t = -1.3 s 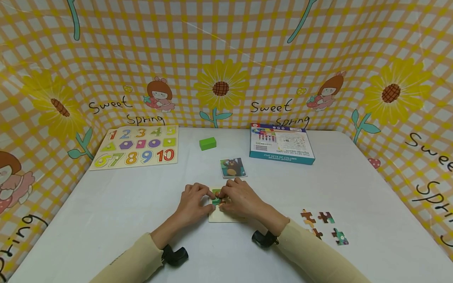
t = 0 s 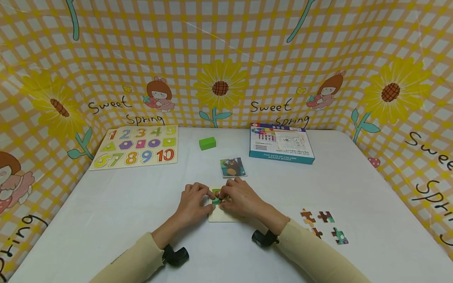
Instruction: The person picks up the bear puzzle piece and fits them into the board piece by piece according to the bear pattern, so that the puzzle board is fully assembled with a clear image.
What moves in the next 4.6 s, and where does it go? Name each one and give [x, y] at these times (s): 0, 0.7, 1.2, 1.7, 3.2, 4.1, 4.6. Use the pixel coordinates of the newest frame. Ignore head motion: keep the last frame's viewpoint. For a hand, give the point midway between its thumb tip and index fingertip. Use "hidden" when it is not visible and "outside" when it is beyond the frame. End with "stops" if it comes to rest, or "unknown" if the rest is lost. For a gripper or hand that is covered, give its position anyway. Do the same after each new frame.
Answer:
brown and orange bear torso puzzle piece: [308, 216] [308, 216] [308, 216] [308, 216] [297, 209] [238, 203] [229, 203]
right hand: [233, 202] [244, 200] [298, 209] [318, 216] [309, 210] [254, 202] [246, 201]

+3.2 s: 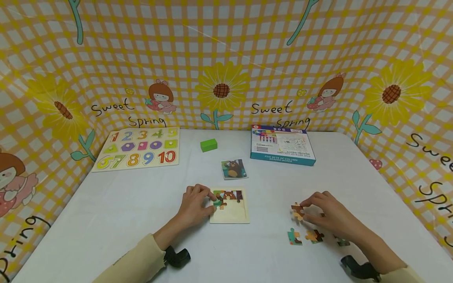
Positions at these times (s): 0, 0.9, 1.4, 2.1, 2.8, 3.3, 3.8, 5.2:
brown and orange bear torso puzzle piece: [298, 211] [239, 205] [230, 204] stops
right hand: [310, 211] [255, 204] [247, 203] stops

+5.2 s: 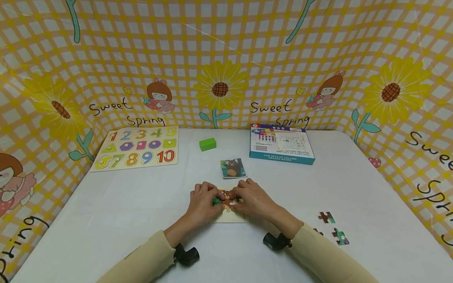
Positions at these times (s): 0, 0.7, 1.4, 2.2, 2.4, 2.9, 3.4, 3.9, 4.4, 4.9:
dark brown and green edge puzzle piece: [326, 217] [326, 217] [326, 217] [326, 217] [326, 217] [327, 218] [327, 218] [322, 216] [280, 208] [245, 203]
right hand: [243, 203] [243, 203] [245, 203] [322, 213] [332, 216] [339, 218] [339, 218] [335, 215] [295, 207] [262, 202]

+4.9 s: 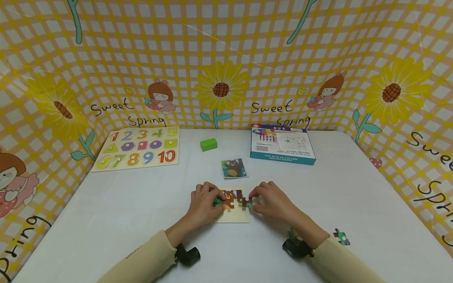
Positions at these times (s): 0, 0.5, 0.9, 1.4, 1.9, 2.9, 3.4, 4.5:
left hand: [236, 202] [237, 202] [236, 202] [236, 202] [237, 202] [247, 202] stops

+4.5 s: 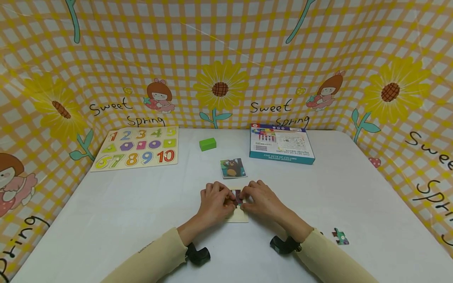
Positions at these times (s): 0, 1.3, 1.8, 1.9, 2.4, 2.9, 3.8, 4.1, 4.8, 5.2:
teal and orange corner puzzle piece: [291, 234] [291, 234] [291, 234] [291, 234] [291, 234] [291, 234] [293, 235] [294, 236] [293, 235] [280, 225]
left hand: [245, 202] [225, 207] stops
right hand: [253, 202] [253, 203] [253, 203] [253, 203] [253, 202] [264, 201] [307, 235] [307, 236] [308, 236] [295, 224]

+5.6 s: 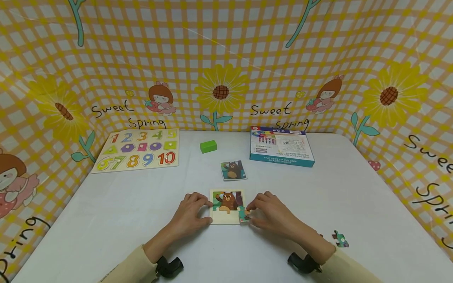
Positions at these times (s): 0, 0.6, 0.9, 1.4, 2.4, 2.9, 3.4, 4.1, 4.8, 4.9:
teal and orange corner puzzle piece: [243, 215] [221, 214] [219, 214] stops
right hand: [261, 215] [238, 213] [235, 214] stops

